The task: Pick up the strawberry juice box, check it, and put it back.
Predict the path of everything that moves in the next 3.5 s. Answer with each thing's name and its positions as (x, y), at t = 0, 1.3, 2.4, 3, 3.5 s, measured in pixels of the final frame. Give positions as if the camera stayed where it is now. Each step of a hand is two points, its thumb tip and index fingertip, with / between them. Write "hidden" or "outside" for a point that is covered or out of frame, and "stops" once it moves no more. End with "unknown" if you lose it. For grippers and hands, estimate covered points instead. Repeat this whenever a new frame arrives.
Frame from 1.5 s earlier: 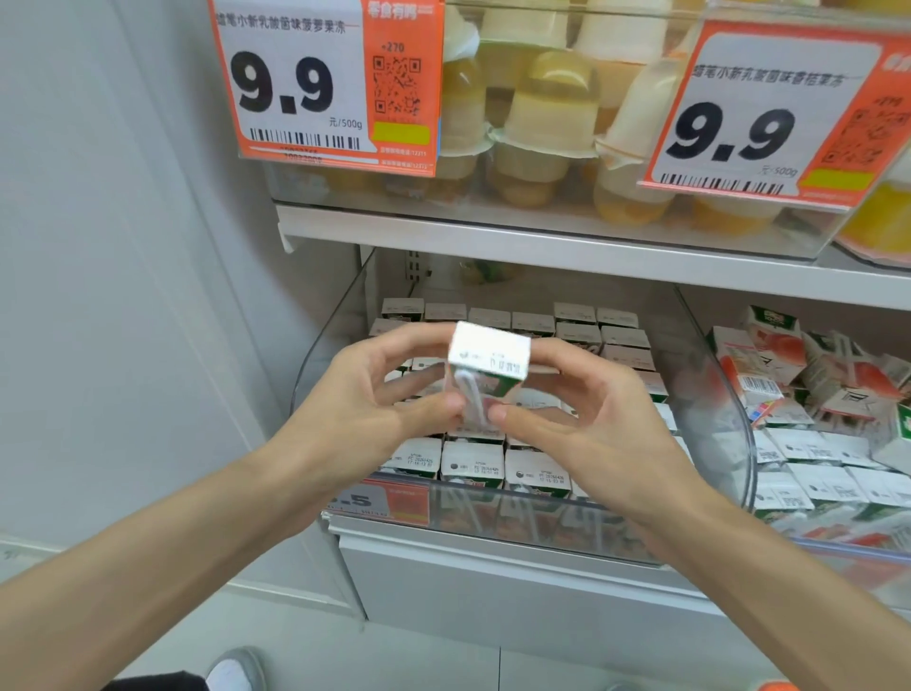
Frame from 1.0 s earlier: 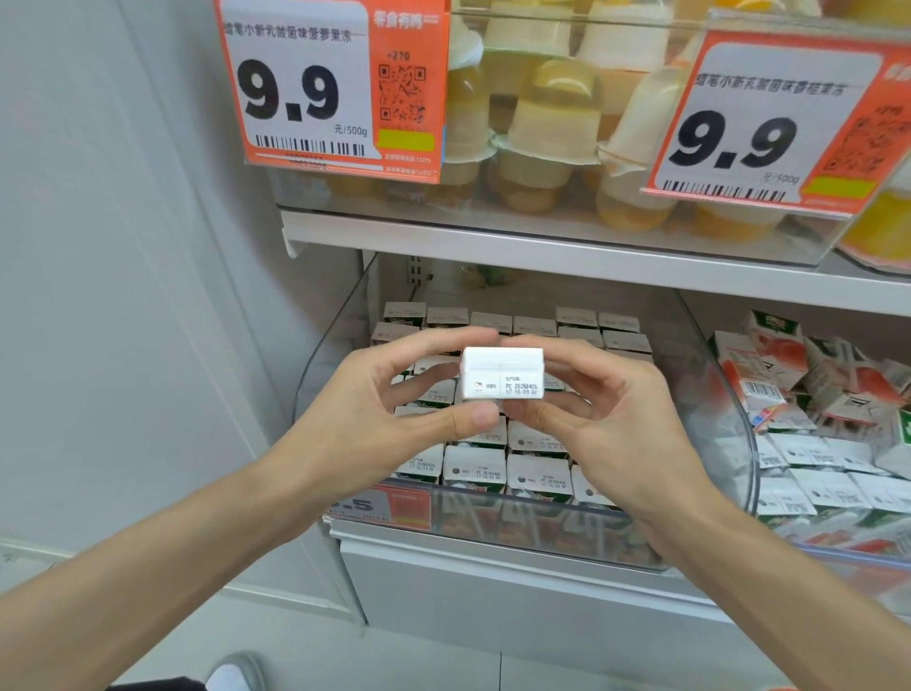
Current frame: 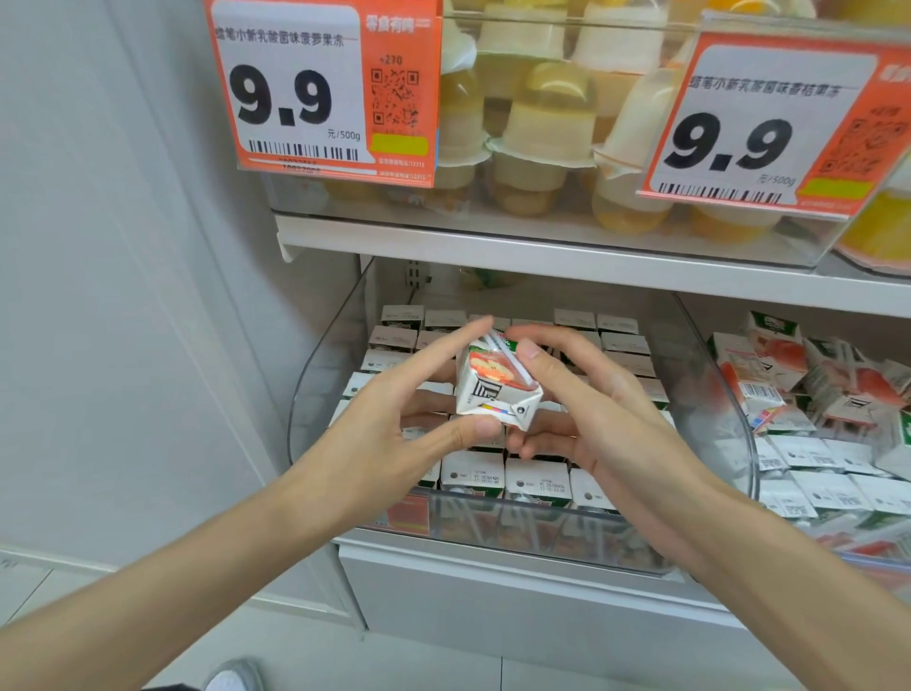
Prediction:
small juice box with straw: (498, 382) (470, 380) (504, 348) (593, 334) (579, 350)
left hand: (495, 425)/(493, 319) (491, 397)/(490, 354) (562, 361)/(503, 308) (596, 296)/(589, 283) (590, 361)/(606, 331)
right hand: (524, 341)/(505, 331) (500, 364)/(497, 342) (519, 399)/(535, 380) (689, 350)/(670, 330) (670, 366)/(655, 340)

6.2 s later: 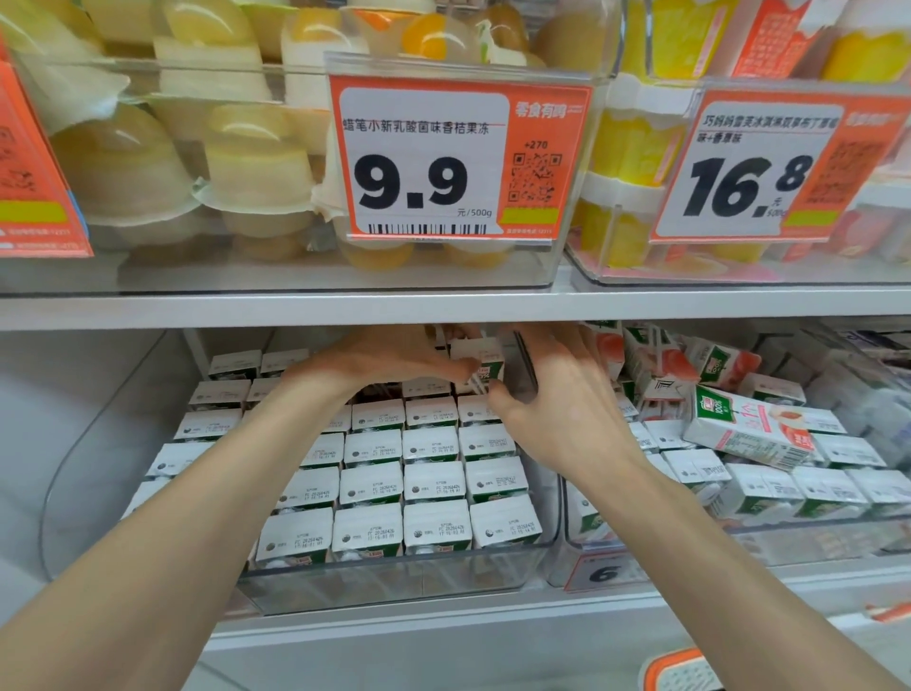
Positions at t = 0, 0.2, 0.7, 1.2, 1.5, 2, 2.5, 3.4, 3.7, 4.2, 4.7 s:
small juice box with straw: (477, 362) (479, 354) (344, 437) (309, 463) (284, 463) (272, 465) (271, 464) (295, 445) (280, 452) (270, 444) (282, 432)
left hand: (478, 392)/(472, 351) (476, 381)/(465, 335) (331, 507)/(322, 388) (257, 459)/(308, 426) (249, 460)/(308, 432) (253, 460)/(311, 439) (262, 467)/(289, 440) (261, 482)/(285, 418) (268, 472)/(288, 439) (237, 452)/(273, 427) (256, 462)/(276, 413)
right hand: (494, 380)/(519, 377) (482, 372)/(491, 334) (353, 454)/(347, 391) (326, 427)/(349, 409) (311, 437)/(326, 436) (260, 498)/(293, 428) (267, 494)/(266, 438) (281, 510)/(305, 419) (254, 509)/(269, 417) (309, 464)/(304, 419) (300, 492)/(311, 421)

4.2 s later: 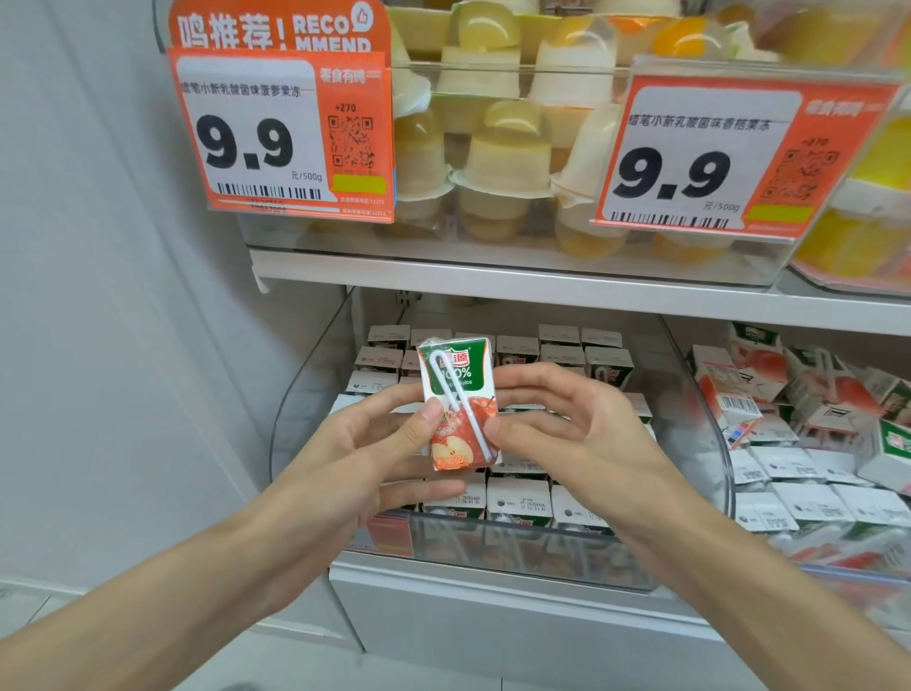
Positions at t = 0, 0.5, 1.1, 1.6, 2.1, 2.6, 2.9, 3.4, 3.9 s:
small juice box with straw: (461, 403) (474, 394) (463, 402) (474, 407) (461, 420) (486, 410) (476, 411) (468, 410) (462, 402)
left hand: (440, 405)/(459, 389) (461, 415)/(466, 377) (438, 419)/(451, 372) (457, 418)/(470, 397) (438, 404)/(447, 402) (461, 425)/(454, 372) (450, 436)/(463, 393) (454, 457)/(468, 391) (455, 404)/(474, 378)
right hand: (487, 428)/(483, 387) (477, 451)/(490, 390) (488, 403)/(480, 383) (483, 412)/(475, 399) (474, 400)/(468, 401) (482, 409)/(476, 380) (479, 420)/(480, 368) (470, 453)/(484, 391) (478, 405)/(470, 395)

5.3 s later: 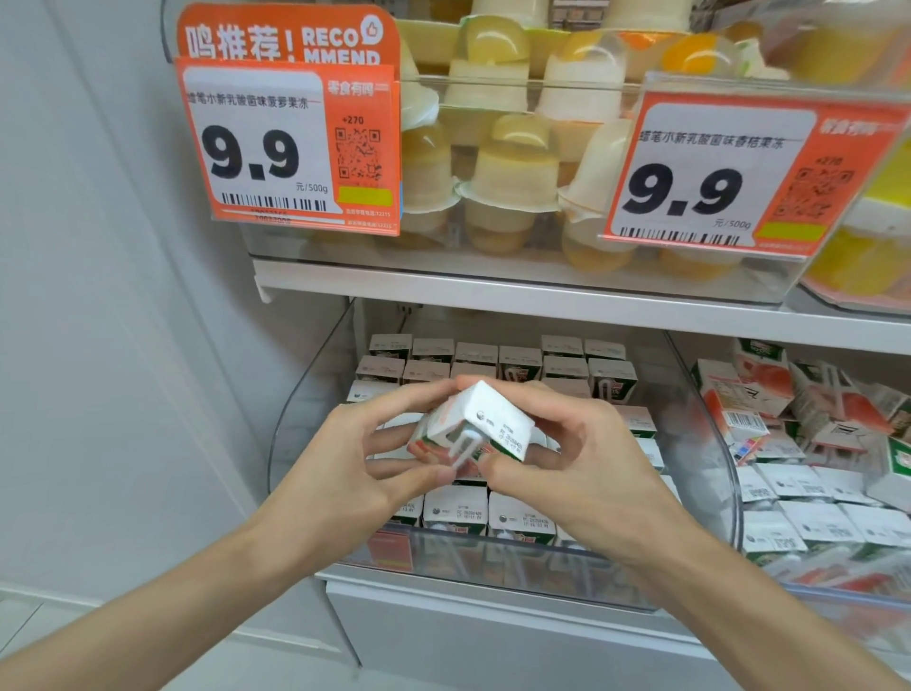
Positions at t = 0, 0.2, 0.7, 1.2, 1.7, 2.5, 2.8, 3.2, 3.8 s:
small juice box with straw: (473, 426) (464, 422) (485, 413) (487, 415) (642, 367) (617, 392) (641, 421) stops
clear plastic bin of juice boxes: (492, 467) (492, 467) (492, 467) (492, 467) (492, 467) (495, 459) (492, 461) (490, 464) (491, 490)
left hand: (454, 476)/(473, 379) (450, 469)/(455, 402) (444, 421)/(471, 383) (445, 473)/(456, 384) (534, 562)/(525, 518) (487, 566)/(494, 552) (425, 580)/(430, 547) (425, 546)/(420, 539) (408, 582)/(407, 580)
right hand: (481, 465)/(455, 384) (474, 452)/(472, 391) (521, 381)/(502, 408) (509, 413)/(513, 376) (653, 366)/(666, 338) (629, 384)/(611, 367) (508, 551)/(533, 532) (529, 552)/(527, 550) (530, 604)/(546, 604)

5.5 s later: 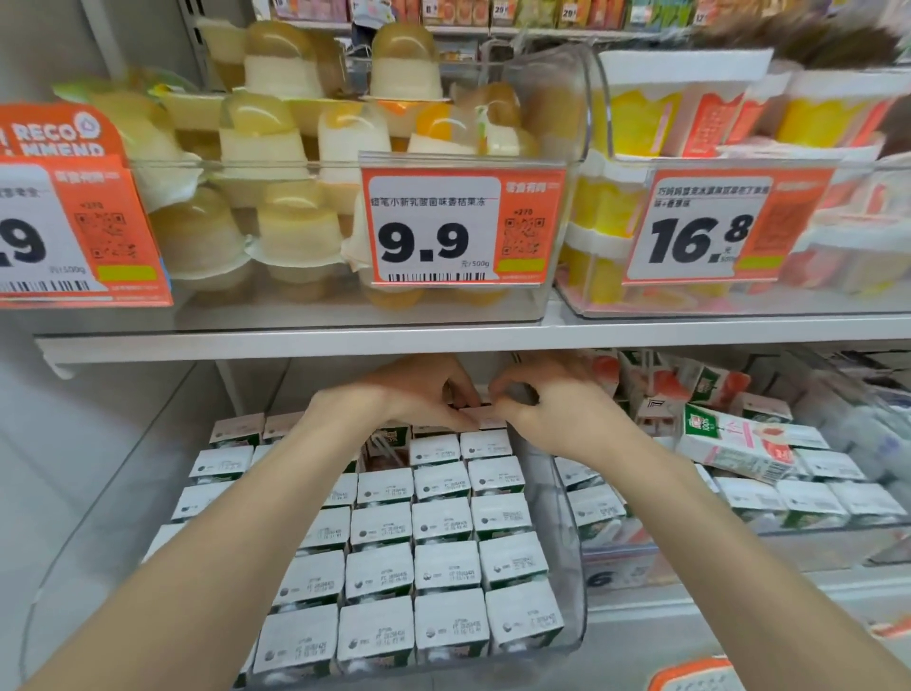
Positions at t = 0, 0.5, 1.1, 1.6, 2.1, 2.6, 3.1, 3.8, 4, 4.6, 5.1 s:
small juice box with straw: (484, 416) (482, 413) (425, 407) (322, 479) (294, 476) (287, 482) (312, 471) (288, 476) (301, 479) (305, 462) (307, 464)
right hand: (500, 394)/(491, 396) (495, 406)/(488, 378) (428, 403)/(446, 378) (367, 438)/(365, 409) (351, 425)/(357, 414) (337, 439)/(329, 413) (350, 418)/(329, 435) (313, 476)/(307, 414) (336, 461)/(321, 417) (320, 502)/(320, 414) (329, 474)/(317, 415)

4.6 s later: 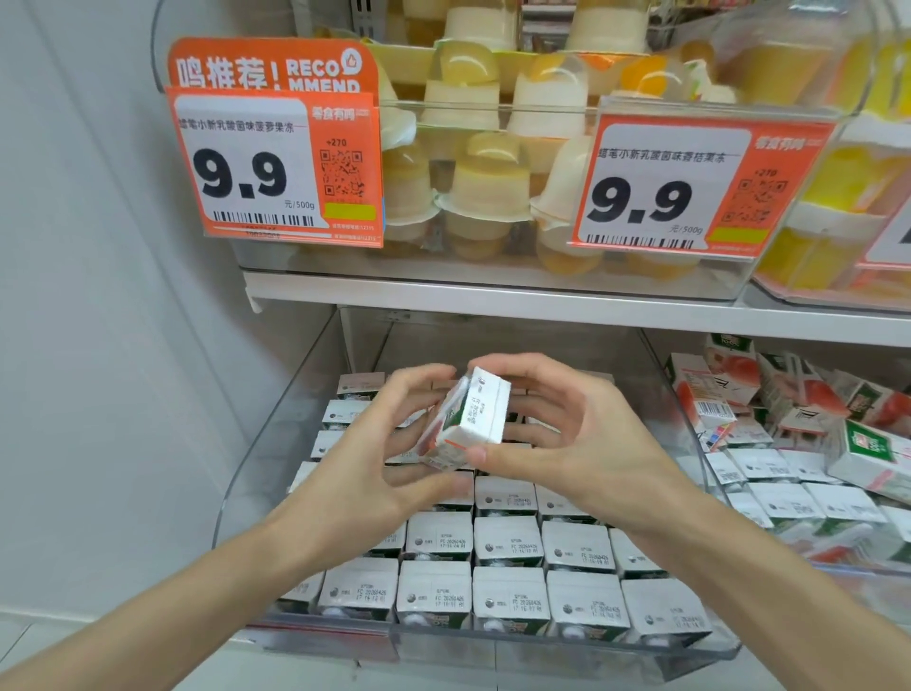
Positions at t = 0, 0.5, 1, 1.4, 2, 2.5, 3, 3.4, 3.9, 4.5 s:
small juice box with straw: (464, 419) (464, 421) (465, 415) (494, 421) (486, 413) (583, 363) (613, 373) (613, 395) (603, 402) (603, 402)
left hand: (470, 482)/(462, 389) (470, 465)/(469, 384) (460, 447)/(466, 385) (447, 408)/(489, 368) (481, 433)/(474, 367) (584, 373)/(562, 348) (615, 384)/(597, 361) (591, 411)/(600, 379) (556, 404)/(565, 380) (545, 408)/(558, 376)
right hand: (470, 460)/(473, 375) (478, 435)/(468, 376) (473, 446)/(473, 377) (511, 381)/(488, 405) (501, 401)/(499, 363) (626, 378)/(623, 348) (642, 380)/(648, 360) (640, 371)/(623, 371) (639, 372)/(620, 359) (604, 380)/(594, 354)

